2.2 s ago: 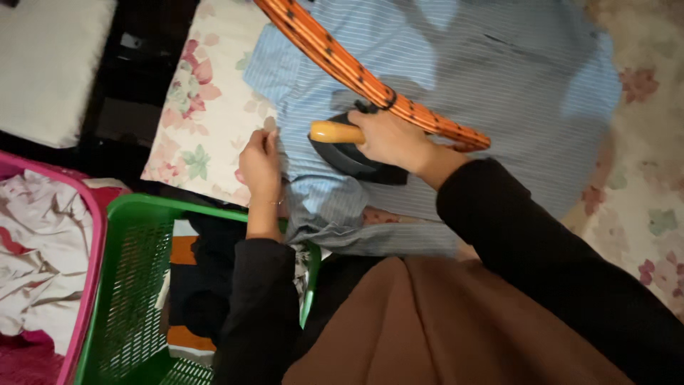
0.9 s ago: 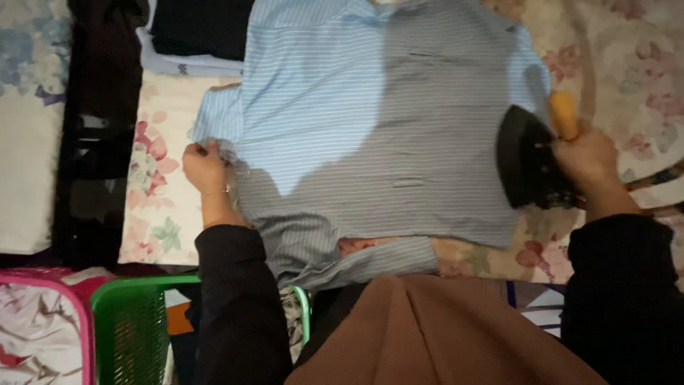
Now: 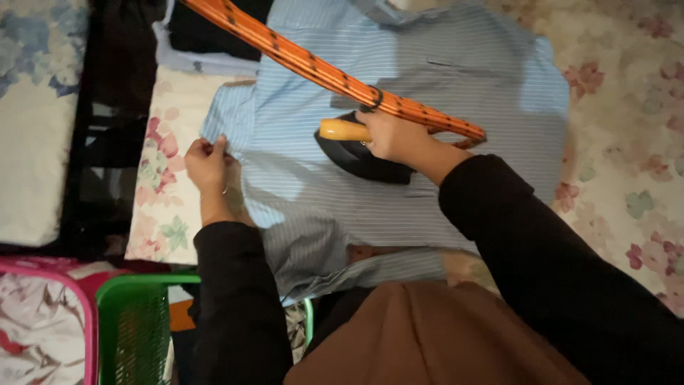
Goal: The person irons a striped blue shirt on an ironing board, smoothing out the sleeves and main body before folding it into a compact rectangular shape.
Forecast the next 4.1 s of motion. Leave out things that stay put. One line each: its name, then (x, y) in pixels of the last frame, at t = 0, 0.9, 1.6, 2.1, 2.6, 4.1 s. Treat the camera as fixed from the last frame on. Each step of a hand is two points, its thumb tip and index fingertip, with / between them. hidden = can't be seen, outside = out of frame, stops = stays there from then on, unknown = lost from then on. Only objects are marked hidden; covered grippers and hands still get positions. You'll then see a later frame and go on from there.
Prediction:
blue striped shirt: (417, 139) (393, 134) (399, 129) (403, 187) stops
black iron with wooden handle and orange hose: (366, 150) (603, 144) (630, 132) stops
left hand: (221, 134)/(214, 142) (226, 131)/(218, 148) (252, 158)/(250, 181) (250, 257)/(223, 252) (290, 147)/(273, 143) (385, 87)/(381, 85)
right hand: (370, 144)/(360, 122) (630, 131)/(643, 121) (524, 178)/(539, 181) (552, 257)/(584, 240) (539, 132)/(537, 129) (514, 96)/(529, 76)

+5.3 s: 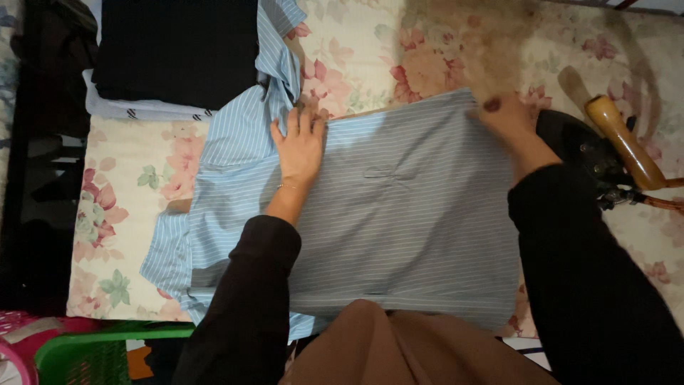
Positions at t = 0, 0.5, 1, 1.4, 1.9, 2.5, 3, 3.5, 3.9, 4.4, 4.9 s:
blue striped shirt: (358, 219) (354, 220) (357, 229) (356, 227) (355, 228) (343, 227) (346, 227) (346, 224) (347, 224) (349, 227) (343, 224)
black iron with wooden handle and orange hose: (590, 153) (590, 153) (590, 153) (590, 153) (590, 153) (590, 153) (590, 153) (582, 155) (487, 140) (458, 142) (368, 147)
left hand: (321, 126)/(322, 127) (324, 152)/(312, 129) (314, 186)/(291, 161) (298, 185)/(285, 161) (261, 184)/(262, 167) (251, 171)/(247, 152) (253, 168)/(230, 145) (251, 168)/(228, 143) (248, 167)/(228, 144) (203, 151)/(194, 152) (197, 152)/(193, 160)
right hand: (472, 114)/(484, 110) (485, 154)/(505, 149) (492, 170)/(512, 175) (508, 187)/(514, 181) (503, 192)/(518, 173) (489, 175)/(504, 159) (443, 138)/(461, 105) (587, 143)/(614, 131) (489, 142)/(490, 134) (456, 146)/(458, 112) (350, 148)/(360, 113)

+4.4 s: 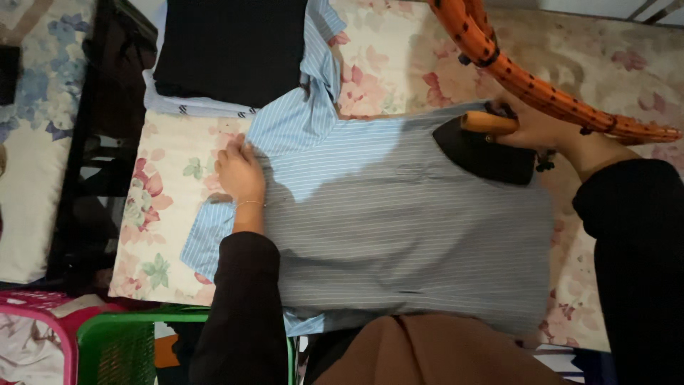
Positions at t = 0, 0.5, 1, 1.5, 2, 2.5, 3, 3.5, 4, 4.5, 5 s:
blue striped shirt: (379, 225) (374, 221) (363, 222) (352, 222) (343, 226) (360, 224) (375, 218) (380, 212) (373, 216) (373, 174) (365, 179)
black iron with wooden handle and orange hose: (488, 145) (400, 148) (348, 161) (283, 179) (272, 199) (358, 163) (511, 137) (603, 141) stops
left hand: (248, 145)/(238, 147) (241, 146)/(236, 154) (244, 147)/(232, 147) (214, 210)/(210, 215) (189, 226)/(173, 223) (197, 214)/(185, 215) (287, 176)/(259, 159) (256, 178)/(231, 159) (238, 144)/(239, 146) (268, 160)/(255, 143) (287, 329)/(287, 320)
right hand: (488, 147)/(491, 115) (384, 147)/(394, 115) (327, 136)/(303, 124) (255, 179)/(254, 163) (247, 189)/(246, 182) (336, 155)/(350, 141) (520, 128)/(529, 106) (578, 98)/(598, 68) (496, 119)/(501, 126) (496, 140)/(510, 113) (483, 307)/(481, 293)

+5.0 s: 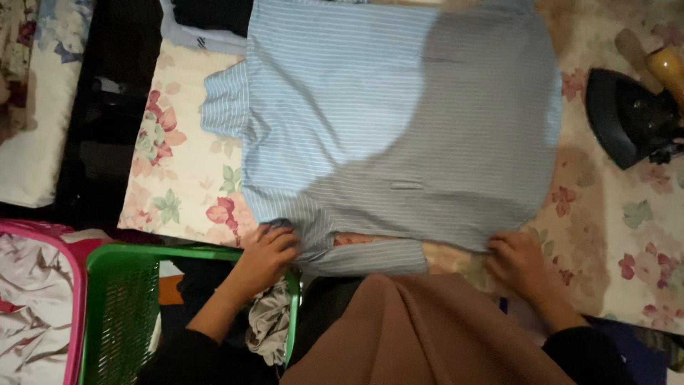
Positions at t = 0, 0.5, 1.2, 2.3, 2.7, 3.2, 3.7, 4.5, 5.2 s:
blue striped shirt: (385, 128) (391, 111) (392, 99) (381, 130) (377, 138) (385, 137) (371, 137) (372, 141) (373, 143)
left hand: (295, 269)/(295, 261) (273, 161)/(283, 144) (226, 130)/(231, 143) (236, 179)/(229, 194) (238, 198)/(230, 199) (283, 196)/(252, 179) (297, 196)/(250, 179) stops
right hand: (487, 265)/(487, 251) (534, 162)/(532, 153) (543, 157)/(554, 138) (519, 190)/(530, 177) (519, 197)/(524, 185) (366, 183)/(353, 172) (345, 144)/(335, 145) (448, 69)/(449, 62) (469, 86)/(469, 77)

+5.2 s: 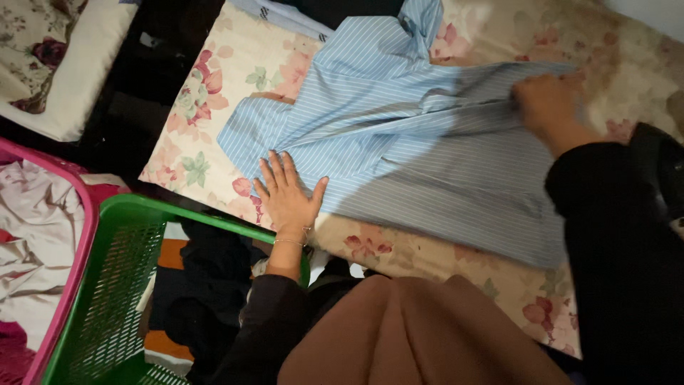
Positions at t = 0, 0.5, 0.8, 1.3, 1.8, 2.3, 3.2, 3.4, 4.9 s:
blue striped shirt: (411, 150) (414, 153) (414, 143) (412, 149) (414, 144) (411, 143) (419, 150) (412, 151) (407, 174)
left hand: (327, 186)/(283, 159) (303, 176)/(282, 164) (298, 180)/(288, 145) (287, 175)/(297, 147) (384, 179)/(379, 146) (298, 90)/(294, 88) (317, 42)/(316, 38) (307, 63)/(299, 64) (285, 101)/(290, 103)
right hand: (517, 114)/(519, 105) (632, 116)/(652, 100) (547, 233)/(543, 206) (542, 260)/(521, 239) (492, 207)/(505, 183) (526, 138)/(541, 120) (547, 86)/(541, 75) (571, 109)/(573, 105) (508, 189)/(512, 179)

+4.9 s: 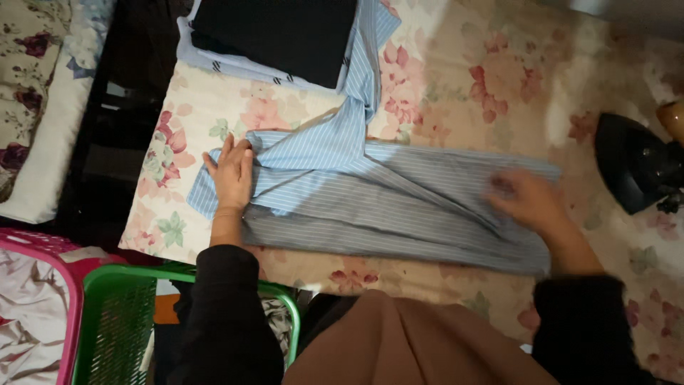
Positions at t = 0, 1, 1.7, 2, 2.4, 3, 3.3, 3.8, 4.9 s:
left hand: (251, 153)/(259, 152) (251, 149)/(259, 155) (260, 152)/(257, 152) (259, 154)/(256, 151) (258, 155)/(256, 149) (259, 154)/(257, 148) (262, 159)/(260, 156) (258, 153)/(257, 146) (286, 152)/(283, 147)
right hand: (487, 203)/(490, 190) (399, 238)/(395, 223) (438, 237)/(438, 228) (467, 251)/(470, 235) (466, 248)/(470, 232) (469, 246)/(472, 230) (469, 242)/(471, 228) (467, 245)/(472, 230) (458, 134)/(460, 127)

